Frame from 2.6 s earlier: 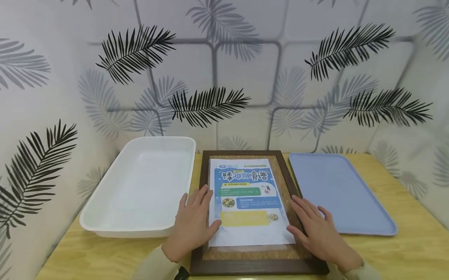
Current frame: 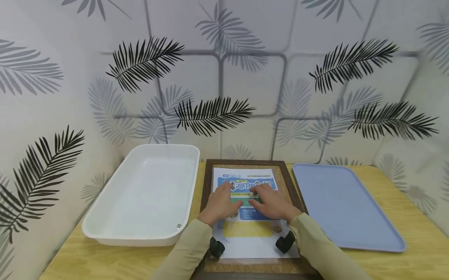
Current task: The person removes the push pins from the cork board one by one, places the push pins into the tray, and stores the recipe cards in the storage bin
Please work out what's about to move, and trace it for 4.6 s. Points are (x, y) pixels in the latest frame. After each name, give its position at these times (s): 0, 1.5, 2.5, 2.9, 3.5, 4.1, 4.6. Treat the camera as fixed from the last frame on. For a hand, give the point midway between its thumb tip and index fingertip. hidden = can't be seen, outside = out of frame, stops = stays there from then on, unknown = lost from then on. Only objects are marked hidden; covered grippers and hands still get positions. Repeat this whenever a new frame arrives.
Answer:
right hand: (249, 191) (241, 175) stops

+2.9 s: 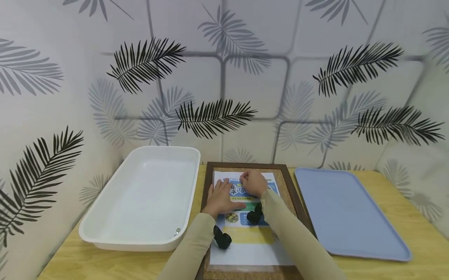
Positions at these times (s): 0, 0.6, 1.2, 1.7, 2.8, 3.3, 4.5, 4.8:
small clear push pin: (241, 178) (241, 179) (241, 178) (242, 179) (242, 179) (242, 178) (246, 179) (252, 181)
right hand: (241, 177) (241, 177) (241, 177) (241, 177) (241, 178) (242, 179) (245, 179) (251, 180)

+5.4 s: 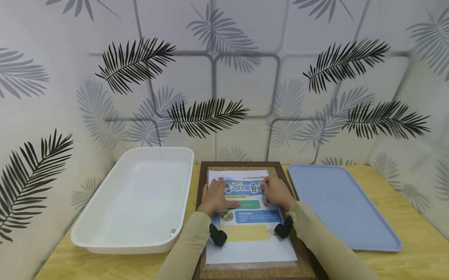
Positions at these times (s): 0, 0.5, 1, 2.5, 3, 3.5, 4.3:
small clear push pin: (263, 181) (273, 180) (283, 183) (304, 193) hidden hidden hidden
right hand: (261, 181) (270, 179) (281, 181) (300, 189) (287, 186) (273, 191) (267, 195)

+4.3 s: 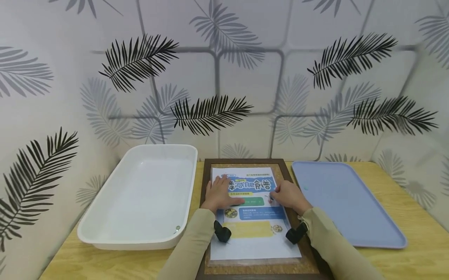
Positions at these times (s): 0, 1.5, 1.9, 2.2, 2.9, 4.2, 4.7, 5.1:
laminated recipe card: (248, 209) (249, 209) (250, 207) (251, 206) (254, 196) (261, 194) (261, 193) (260, 190)
right hand: (270, 192) (273, 187) (272, 189) (272, 188) (278, 184) (285, 182) stops

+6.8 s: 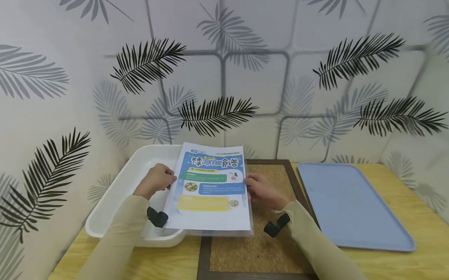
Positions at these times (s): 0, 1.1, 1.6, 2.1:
laminated recipe card: (212, 185) (166, 186) (164, 184) (160, 185)
left hand: (180, 173) (141, 176) (138, 174) (133, 174)
right hand: (241, 176) (200, 178) (197, 174) (195, 173)

